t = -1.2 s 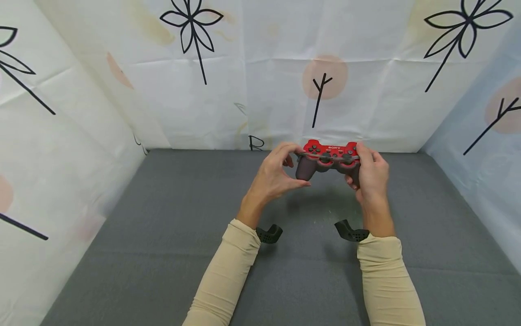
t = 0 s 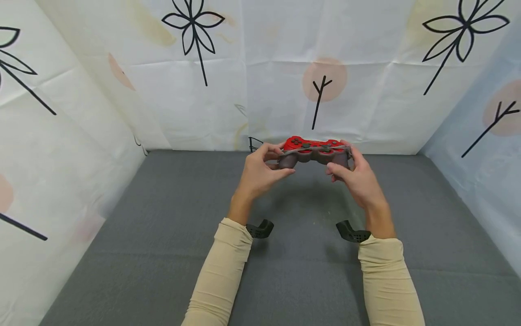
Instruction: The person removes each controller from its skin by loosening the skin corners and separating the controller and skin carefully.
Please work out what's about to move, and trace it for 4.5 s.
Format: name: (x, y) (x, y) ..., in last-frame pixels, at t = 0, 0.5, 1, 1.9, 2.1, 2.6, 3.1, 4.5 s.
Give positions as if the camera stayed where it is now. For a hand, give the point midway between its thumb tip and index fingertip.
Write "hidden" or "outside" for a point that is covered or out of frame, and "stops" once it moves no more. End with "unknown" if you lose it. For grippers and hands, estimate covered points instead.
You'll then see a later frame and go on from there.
red game controller: (314, 149) (304, 147) (311, 148) (301, 159) (298, 166) (298, 168) (299, 170) (297, 172)
gray silicone controller skin: (313, 158) (302, 153) (309, 155) (301, 164) (298, 171) (298, 174) (299, 175) (298, 180)
left hand: (287, 164) (275, 153) (283, 158) (280, 165) (277, 170) (279, 175) (277, 177) (275, 186)
right hand: (334, 152) (326, 158) (334, 163) (321, 165) (317, 170) (317, 174) (317, 176) (317, 183)

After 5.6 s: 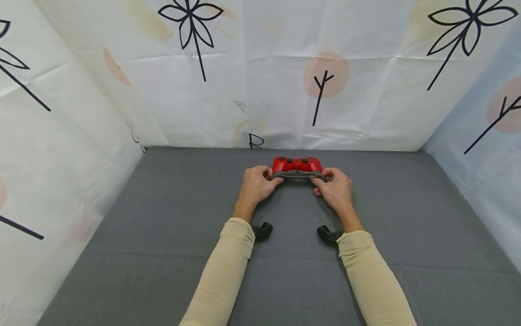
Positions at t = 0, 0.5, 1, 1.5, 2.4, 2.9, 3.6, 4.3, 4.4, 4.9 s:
left hand: (276, 180) (277, 180) (276, 180) (276, 180) (275, 180) (274, 179) (278, 176) (285, 168) (284, 167) (294, 173)
right hand: (316, 178) (317, 177) (315, 178) (315, 178) (313, 179) (312, 178) (307, 178) (309, 168) (311, 167) (317, 162)

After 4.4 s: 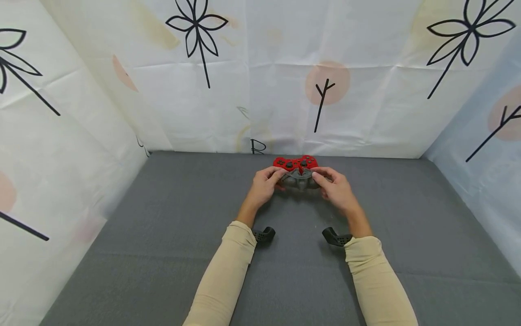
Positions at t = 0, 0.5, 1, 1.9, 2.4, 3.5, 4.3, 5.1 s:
gray silicone controller skin: (299, 179) (307, 180) (304, 177) (303, 181) (303, 182) (296, 182) (304, 169) (305, 174)
left hand: (286, 172) (296, 178) (297, 178) (294, 171) (292, 170) (288, 171) (285, 166) (289, 171)

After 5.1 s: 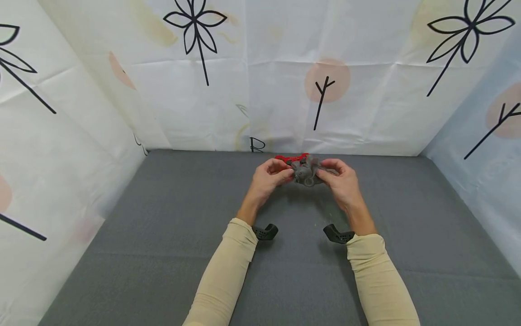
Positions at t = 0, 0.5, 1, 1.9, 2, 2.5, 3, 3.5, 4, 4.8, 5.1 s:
gray silicone controller skin: (305, 172) (306, 176) (308, 177) (300, 168) (300, 168) (302, 169) (300, 165) (303, 166) (303, 175) (301, 179) (301, 186)
left hand: (288, 170) (294, 174) (296, 177) (279, 162) (278, 161) (280, 161) (277, 158) (279, 163) (282, 171) (279, 175) (277, 182)

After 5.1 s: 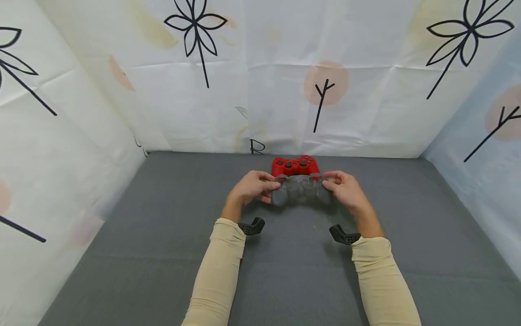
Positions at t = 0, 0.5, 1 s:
gray silicone controller skin: (301, 188) (298, 194) (298, 199)
left hand: (277, 184) (273, 191) (275, 195)
right hand: (322, 179) (317, 185) (319, 193)

